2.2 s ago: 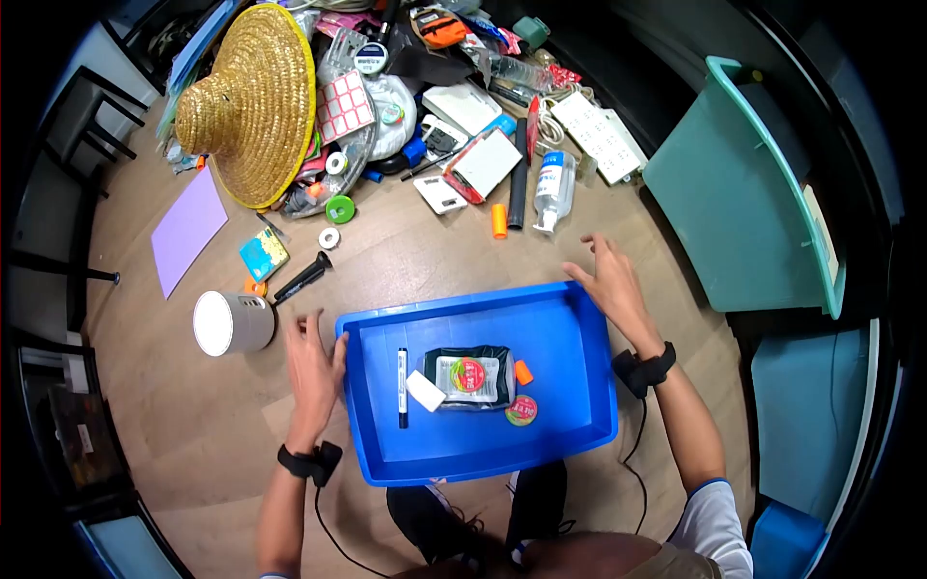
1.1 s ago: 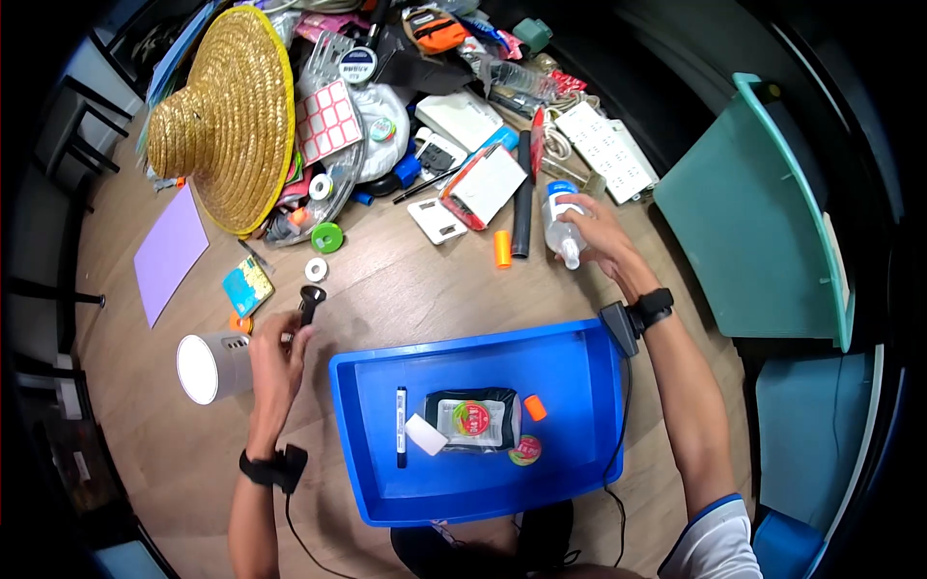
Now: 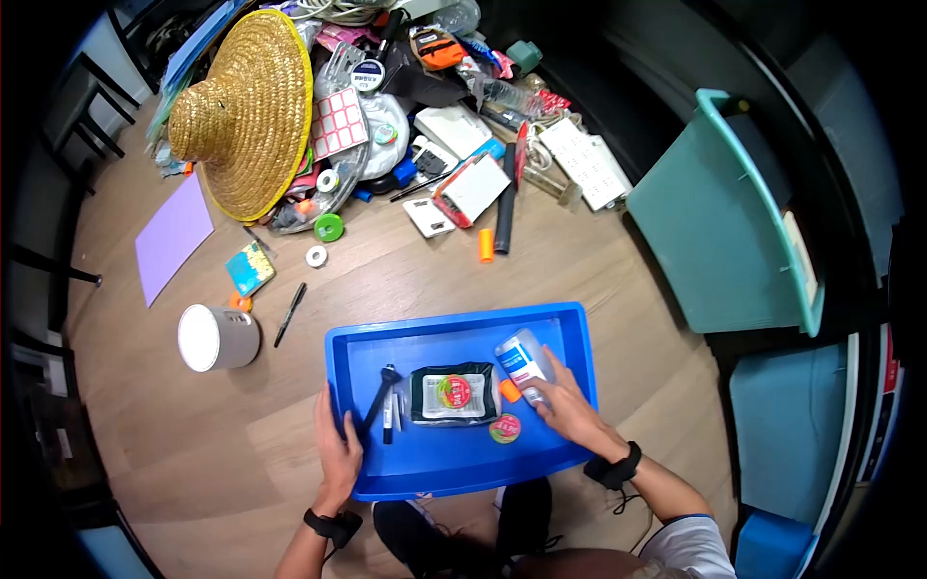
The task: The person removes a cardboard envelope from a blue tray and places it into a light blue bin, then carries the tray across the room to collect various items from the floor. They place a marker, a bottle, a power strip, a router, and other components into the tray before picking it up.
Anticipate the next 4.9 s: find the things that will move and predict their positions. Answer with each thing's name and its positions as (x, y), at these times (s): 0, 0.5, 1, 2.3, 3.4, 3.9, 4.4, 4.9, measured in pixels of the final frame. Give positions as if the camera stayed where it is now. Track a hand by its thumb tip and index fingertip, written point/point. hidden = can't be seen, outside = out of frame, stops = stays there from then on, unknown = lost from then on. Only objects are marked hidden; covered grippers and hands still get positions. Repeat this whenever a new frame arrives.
blue plastic tray: (461, 402) (476, 359) (495, 343) (495, 343) (495, 343) (491, 336) (499, 316) (499, 316)
clear alcohol bottle with blue label: (527, 369) (530, 340) (572, 300) stops
small orange cylinder: (485, 245) (485, 245) (487, 245) (570, 332) (563, 364) stops
long black bar: (505, 201) (505, 201) (510, 197) (525, 245) (487, 326) stops
red and white box: (472, 190) (472, 190) (472, 190) (445, 278) (441, 347) stops
small white plastic pack: (427, 217) (427, 217) (431, 218) (382, 260) (420, 305) stops
left hand: (345, 411)/(328, 380) (361, 338)/(336, 298) (448, 198)/(409, 198) (411, 306)/(414, 251) (386, 413)/(362, 373) (374, 339)/(361, 316) (415, 228)/(396, 212) (469, 177)/(448, 163)
right hand: (538, 402)/(524, 381) (542, 344)/(543, 322) (491, 237)/(531, 207) (576, 329)/(569, 281) (583, 322)/(603, 294) (607, 326)/(618, 291) (624, 277)/(638, 264) (536, 184)/(575, 174)

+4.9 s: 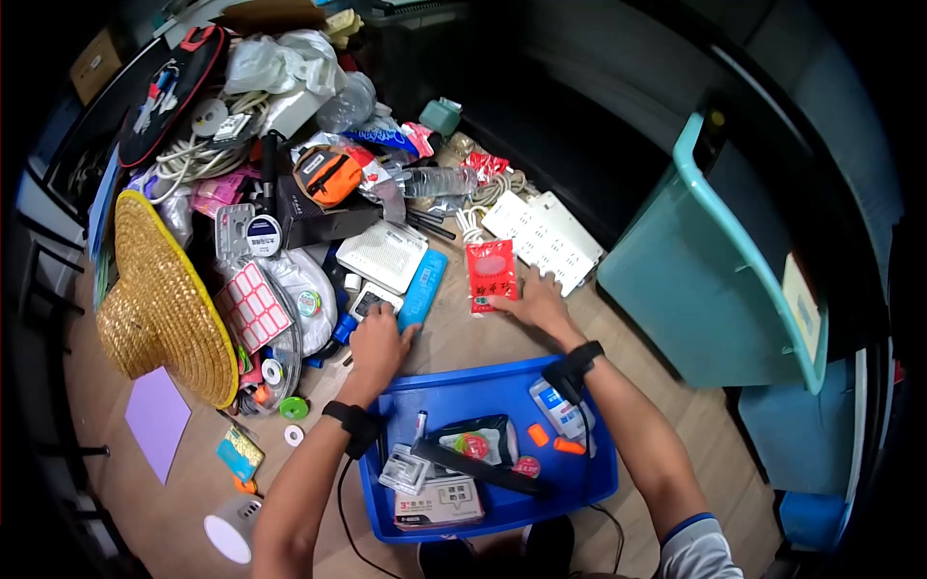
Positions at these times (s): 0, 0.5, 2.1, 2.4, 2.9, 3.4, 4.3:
red snack packet: (492, 275) (479, 288) (503, 480) stops
light blue tube: (422, 291) (426, 288) (406, 434) stops
thin black pen: (370, 350) (370, 350) (370, 350) (403, 350) (389, 347) (399, 382) (421, 449)
white power strip with cord: (537, 242) (537, 242) (537, 242) (528, 233) hidden hidden (513, 407)
left hand: (414, 323)/(386, 310) (424, 321)/(402, 311) (401, 371)/(380, 368) (400, 355)/(387, 345) (400, 334)/(396, 325) unknown
right hand: (491, 303)/(532, 267) (479, 309)/(505, 281) (528, 306)/(539, 264) (531, 280)/(548, 225) (549, 280)/(566, 229) unknown

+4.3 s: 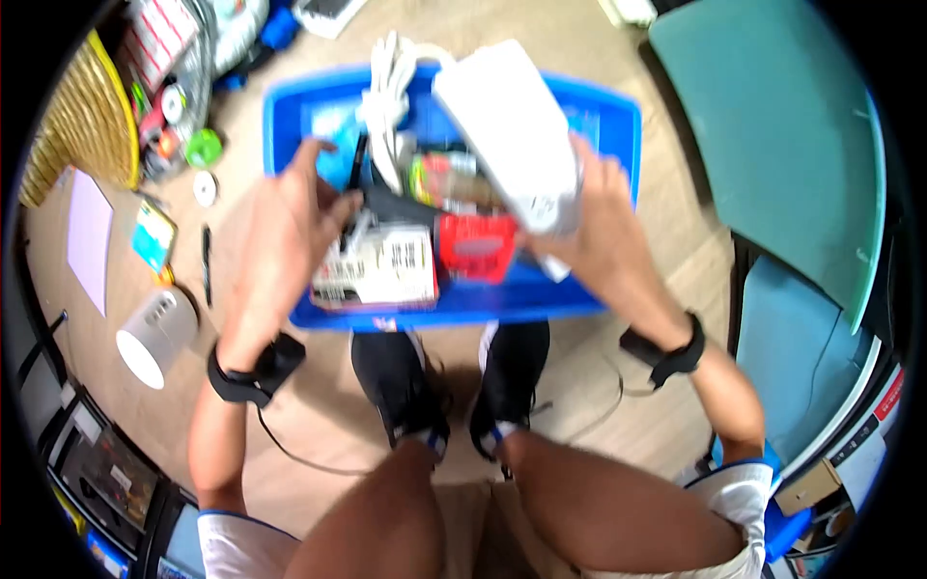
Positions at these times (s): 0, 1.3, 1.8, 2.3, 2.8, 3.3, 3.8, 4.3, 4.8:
thin black pen: (355, 181) (376, 172) (376, 172) hidden hidden hidden hidden hidden hidden
white power strip with cord: (510, 133) (528, 149) stops
beige power strip with cord: hidden outside outside (616, 53) (482, 208) (471, 213) stops
square white wall socket: (327, 12) (338, 7) (338, 12) (332, 138) (366, 249) stops
left hand: (355, 193)/(335, 151) (344, 21)/outside (341, 27)/outside (314, 205)/(294, 83) (361, 307)/(349, 217) (272, 154)/(254, 129) outside outside outside
right hand: (538, 231)/(581, 132) outside outside/(608, 18) (647, 125)/(663, 68) (506, 301)/(572, 209) (511, 206)/(576, 121) outside outside outside

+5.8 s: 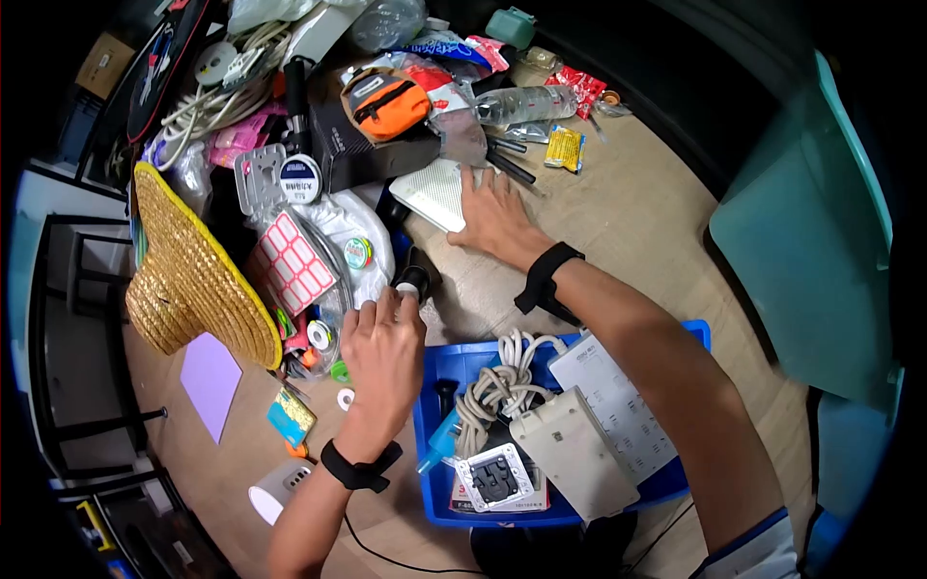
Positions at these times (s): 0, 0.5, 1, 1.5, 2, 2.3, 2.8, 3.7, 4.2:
dark bottle with white cap: (414, 278) (415, 292) (397, 341) (430, 424) (430, 404) stops
white router: (442, 195) (481, 247) (586, 321) (693, 411) (700, 395) stops
orange and black pouch: (387, 103) (387, 103) (387, 103) (387, 103) (387, 103) (387, 103) (527, 301) (652, 514) (653, 495)
left hand: (405, 311)/(404, 300) (403, 328)/(398, 291) (393, 386)/(389, 359) (427, 465)/(411, 448) (430, 432)/(415, 419) (484, 322)/(468, 296) (504, 306)/(494, 288) (547, 526)/(560, 516) (435, 474)/(412, 451)
right hand: (451, 236)/(472, 160) (495, 265)/(521, 215) (626, 348)/(620, 287) (702, 443)/(703, 398) (718, 381)/(706, 399) (733, 352)/(723, 358) (723, 355)/(720, 352) (655, 507)/(668, 454) (672, 484)/(692, 449)

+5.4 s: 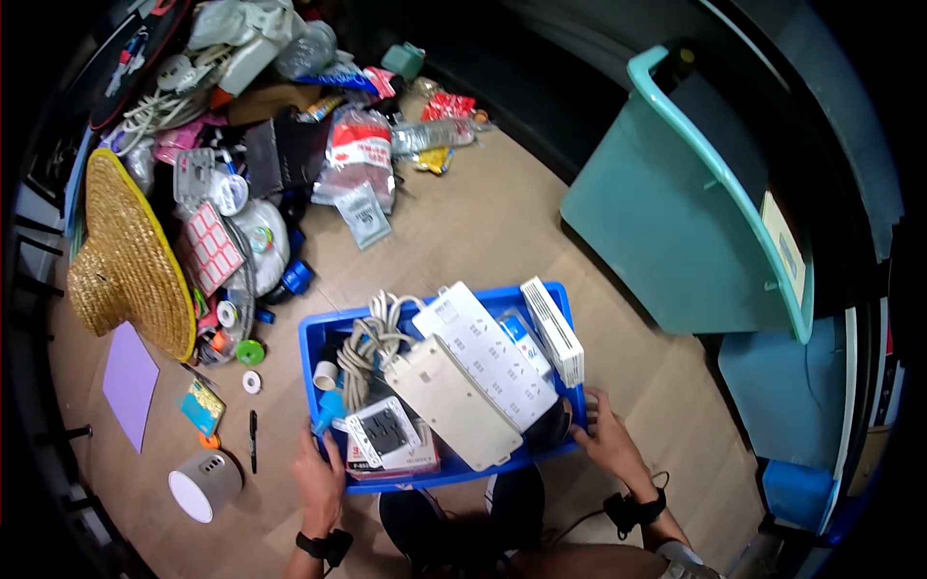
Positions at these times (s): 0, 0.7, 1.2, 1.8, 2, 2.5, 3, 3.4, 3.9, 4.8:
blue plastic tray: (445, 388) (423, 378) stops
clear pellet bag with red and white label: (358, 156) (358, 156) (357, 157) (355, 163) (360, 164) (353, 257) (280, 334) (353, 424) (431, 356) (416, 382)
small silver sachet: (364, 216) (364, 216) (363, 214) (372, 222) (363, 234) (330, 258) (231, 368) (342, 444) (392, 387) (309, 339)
left hand: (325, 432)/(310, 413) (294, 431)/(286, 420) (352, 207)/(328, 206) (354, 192)/(347, 195) (352, 198)/(343, 202) (289, 245)/(307, 230) (187, 331)/(180, 335) (306, 417)/(309, 405) (353, 406)/(370, 374) (293, 357)/(293, 344)
right hand: (574, 421)/(587, 386) (572, 367)/(569, 351) (476, 254)/(489, 224) (473, 244)/(482, 218) (460, 257)/(468, 229) (456, 282)/(472, 230) (409, 377)/(410, 297) (385, 441)/(371, 402) (421, 404)/(422, 415) (432, 482)/(427, 480)

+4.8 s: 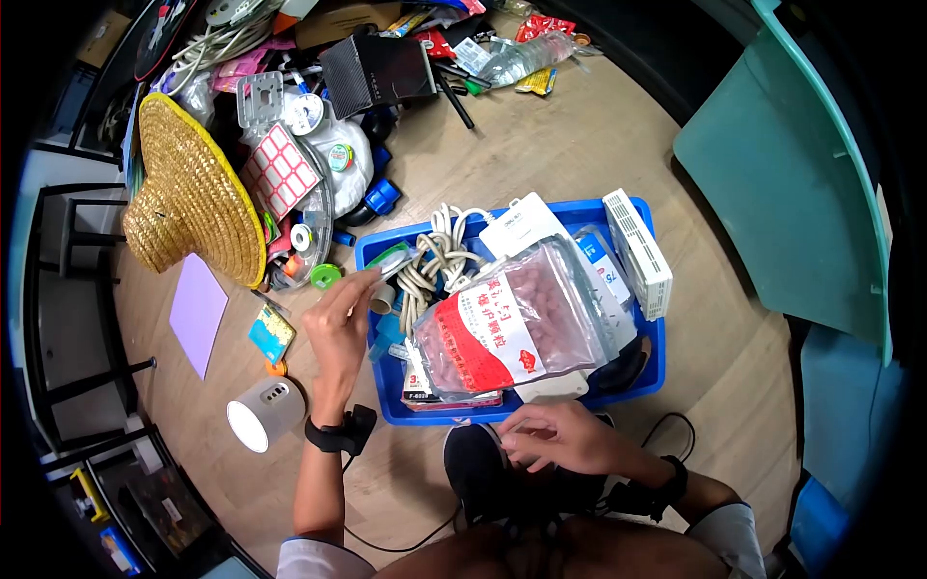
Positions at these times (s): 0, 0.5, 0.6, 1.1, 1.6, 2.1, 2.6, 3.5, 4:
blue plastic tray: (511, 313) (511, 313) (511, 313) (511, 313) (511, 315) (507, 312) (476, 343) hidden hidden
left hand: (371, 285)/(372, 269) (363, 275)/(363, 239) (356, 284)/(345, 246) (354, 312)/(372, 326) (354, 292)/(382, 290) (349, 297)/(376, 297) (266, 358)/(293, 343) unknown
right hand: (510, 438)/(504, 432) (544, 443)/(536, 426) (582, 421)/(572, 403) (707, 263)/(688, 277) (659, 242)/(634, 253) (657, 236)/(635, 244) (677, 202)/(647, 221) unknown

